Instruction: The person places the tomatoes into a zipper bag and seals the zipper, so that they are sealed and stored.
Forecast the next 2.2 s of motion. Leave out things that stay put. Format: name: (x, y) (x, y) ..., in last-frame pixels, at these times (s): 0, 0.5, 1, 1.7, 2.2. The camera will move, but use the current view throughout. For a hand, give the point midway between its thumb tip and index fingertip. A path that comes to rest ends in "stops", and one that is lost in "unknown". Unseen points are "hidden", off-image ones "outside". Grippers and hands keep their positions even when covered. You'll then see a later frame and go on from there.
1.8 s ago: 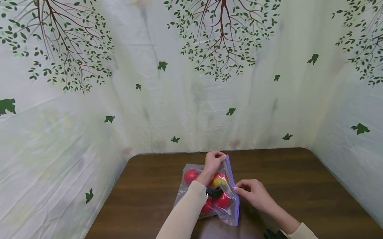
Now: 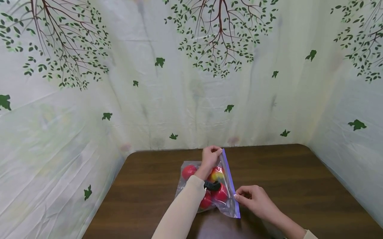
clear zipper bag of tomatoes with purple seal: (209, 186) (210, 185) (209, 186) (219, 186) (225, 188)
left hand: (216, 150) (216, 149) (216, 149) (224, 148) (237, 157)
right hand: (229, 197) (232, 204) (233, 210) (246, 210) (255, 216)

